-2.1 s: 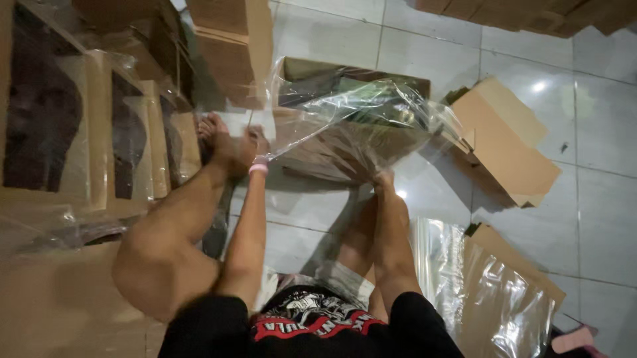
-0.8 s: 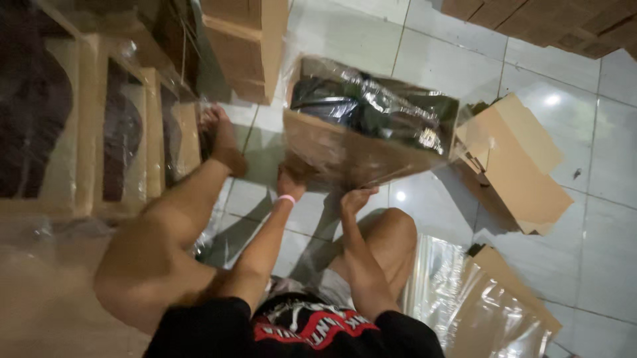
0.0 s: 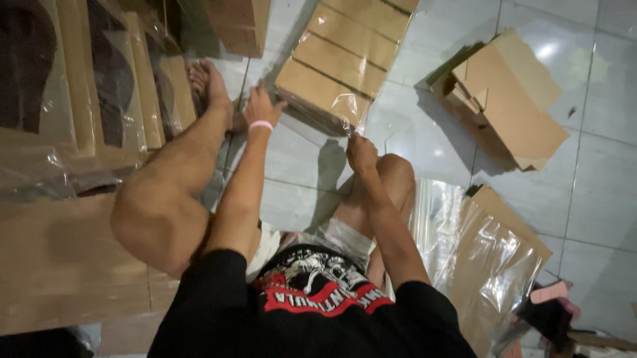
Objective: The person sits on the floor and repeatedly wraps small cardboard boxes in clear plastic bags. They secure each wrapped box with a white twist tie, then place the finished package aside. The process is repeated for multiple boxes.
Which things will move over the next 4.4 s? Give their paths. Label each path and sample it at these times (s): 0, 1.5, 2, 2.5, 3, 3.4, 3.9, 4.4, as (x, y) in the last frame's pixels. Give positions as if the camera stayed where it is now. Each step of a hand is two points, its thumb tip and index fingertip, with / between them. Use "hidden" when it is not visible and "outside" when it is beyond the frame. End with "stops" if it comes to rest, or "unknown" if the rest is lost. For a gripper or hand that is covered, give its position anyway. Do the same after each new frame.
stack of brown cardboard shoe boxes: (343, 58) (312, 179) (331, 178) (349, 229) (389, 275) (395, 282) (404, 273) (380, 212)
clear plastic bag: (340, 70) (316, 176) (340, 179) (355, 226) (399, 282) (403, 281) (408, 270) (384, 212)
left hand: (281, 100)/(268, 88) (259, 203)/(267, 196) (301, 193)/(283, 192) (363, 296)/(346, 243) (406, 311)/(405, 264) (387, 315)/(376, 263) outside/(393, 319) (420, 272)/(372, 213)
right hand: (350, 134)/(352, 137) (355, 187)/(357, 160) (386, 173)/(393, 153) (378, 269)/(397, 242) outside/(430, 349) outside/(418, 344) (387, 244)/(389, 229) (352, 210)/(344, 196)

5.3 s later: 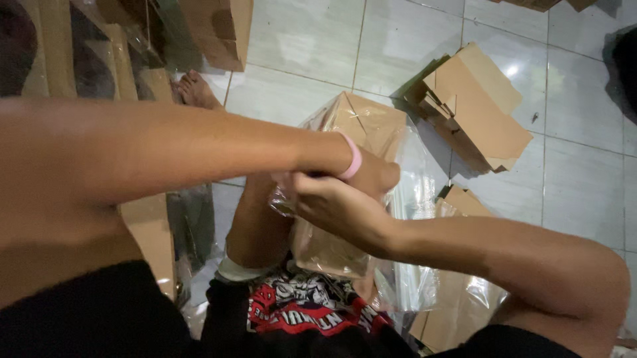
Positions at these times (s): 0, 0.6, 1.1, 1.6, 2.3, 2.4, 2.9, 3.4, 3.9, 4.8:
stack of brown cardboard shoe boxes: (348, 184) (346, 175) (348, 166) (343, 165) (349, 166) (350, 167) (345, 176) (353, 166) (356, 170) (352, 165)
clear plastic bag: (346, 184) (350, 175) (351, 166) (345, 165) (351, 166) (352, 167) (350, 177) (356, 168) (359, 173) (355, 164)
left hand: (388, 204)/(376, 185) (356, 209)/(333, 181) (343, 176)/(342, 168) (338, 176)/(345, 158) (350, 179)/(348, 173) (352, 181)/(349, 174) (356, 164)/(350, 161) (322, 174)/(334, 163) (353, 177)/(371, 174) (342, 169)/(351, 161)
right hand: (323, 189)/(304, 170) (371, 170)/(368, 157) (360, 164)/(372, 160) (348, 172)/(353, 154) (361, 175)/(364, 167) (361, 174)/(368, 171) (373, 187)/(367, 199) (379, 183)/(369, 197) (374, 179)/(376, 181) (361, 168)/(366, 162)

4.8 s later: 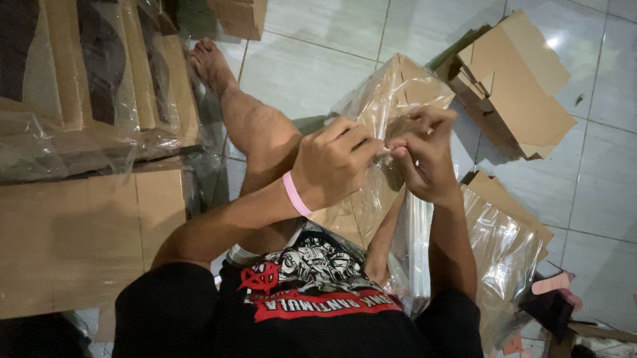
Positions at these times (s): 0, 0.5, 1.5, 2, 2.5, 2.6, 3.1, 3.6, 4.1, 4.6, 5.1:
stack of brown cardboard shoe boxes: (376, 149) (374, 149) (301, 109) (113, 324) (26, 256) (9, 242) stops
clear plastic bag: (379, 149) (378, 149) (299, 106) (115, 321) (27, 251) (10, 238) stops
clear plastic bag: (493, 259) (493, 259) (493, 259) (493, 259) (493, 259) (493, 259) (493, 259) (484, 273) (469, 197) (389, 114) (346, 138)
left hand: (367, 155)/(377, 147) (372, 145)/(378, 144) (295, 172)/(254, 100) unknown
right hand: (386, 154)/(392, 147) (389, 144)/(395, 144) (344, 129)/(324, 131) (282, 241)/(273, 189) (184, 241)/(157, 202) (174, 242)/(139, 214) (351, 191)/(367, 174) (445, 224)/(449, 223) (478, 205)/(469, 205) (427, 114)/(430, 99) (403, 88)/(393, 89)

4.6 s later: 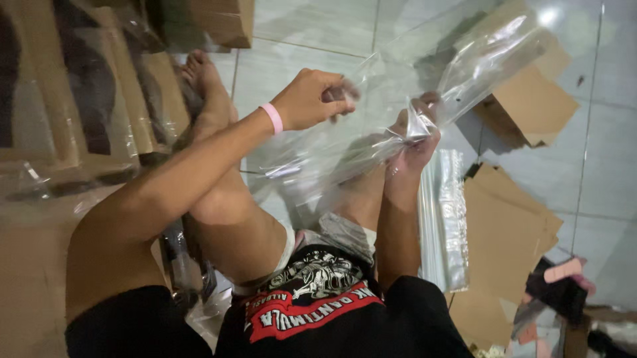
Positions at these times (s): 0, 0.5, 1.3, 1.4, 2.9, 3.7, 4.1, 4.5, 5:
stack of brown cardboard shoe boxes: (221, 23) (221, 23) (221, 23) (221, 23) (221, 23) (221, 23) outside outside (323, 15)
clear plastic bag: (398, 119) (355, 145) (396, 129) (393, 128) (279, 113) (244, 124) (306, 143) stops
left hand: (352, 114)/(351, 86) (349, 212)/(365, 186) (340, 134)/(329, 114) (342, 130)/(334, 122) (316, 152)/(331, 112) (227, 103)/(216, 56) outside outside (337, 39)/outside
right hand: (433, 112)/(436, 96) (405, 85)/(395, 87) (405, 67)/(392, 70) (405, 69)/(393, 70) (336, 157)/(326, 146) (279, 86)/(271, 87) (203, 48)/(259, 33) (206, 10)/(261, 12) (326, 116)/(335, 90)

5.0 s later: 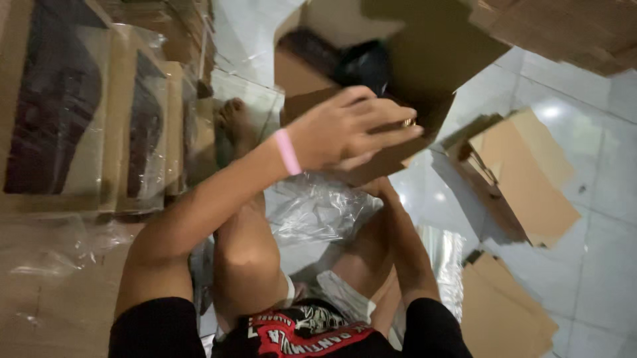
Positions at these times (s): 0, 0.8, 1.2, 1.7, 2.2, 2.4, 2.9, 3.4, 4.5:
stack of brown cardboard shoe boxes: (358, 99) (366, 125) (364, 127) (361, 130) (361, 127) (361, 128) (367, 136) stops
clear plastic bag: (314, 204) (314, 204) (314, 204) (314, 204) (314, 204) (314, 204) (314, 204) (314, 204) (410, 261)
left hand: (376, 144)/(416, 122) (292, 145)/(290, 140) (275, 110)/(279, 98) (284, 162)/(284, 140) (287, 150)/(293, 120) (293, 152)/(272, 83) (316, 149)/(290, 84) (310, 120)/(301, 107) unknown
right hand: (342, 181)/(355, 158) (357, 206)/(359, 180) (407, 181)/(418, 156) (401, 146)/(401, 135) (404, 152)/(401, 140) (430, 152)/(416, 139) (405, 152)/(402, 144) (435, 178)/(445, 153) (514, 240)/(512, 199)

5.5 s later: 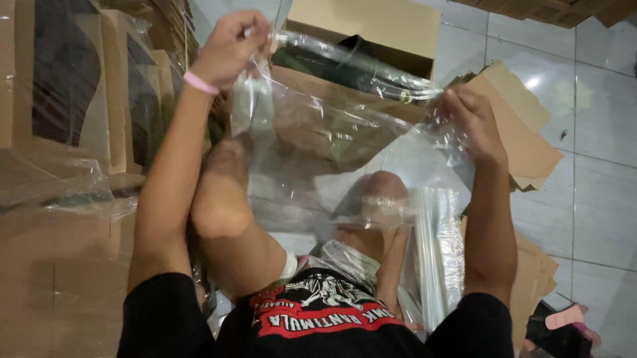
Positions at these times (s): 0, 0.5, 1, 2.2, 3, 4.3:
stack of brown cardboard shoe boxes: (348, 99) (348, 99) (348, 99) (340, 106) (339, 109) (343, 73)
clear plastic bag: (343, 129) (350, 120) (357, 114) (341, 108) (340, 110) (339, 82)
left hand: (268, 29)/(267, 41) (284, 48)/(275, 41) (279, 117)/(274, 114) (354, 111)/(381, 69) (343, 99)/(365, 40) (287, 114)/(285, 115)
right hand: (450, 95)/(444, 116) (436, 79)/(426, 87) (393, 132)/(386, 128) (363, 140)/(367, 140) (352, 156)/(358, 139) (358, 145)/(362, 141)

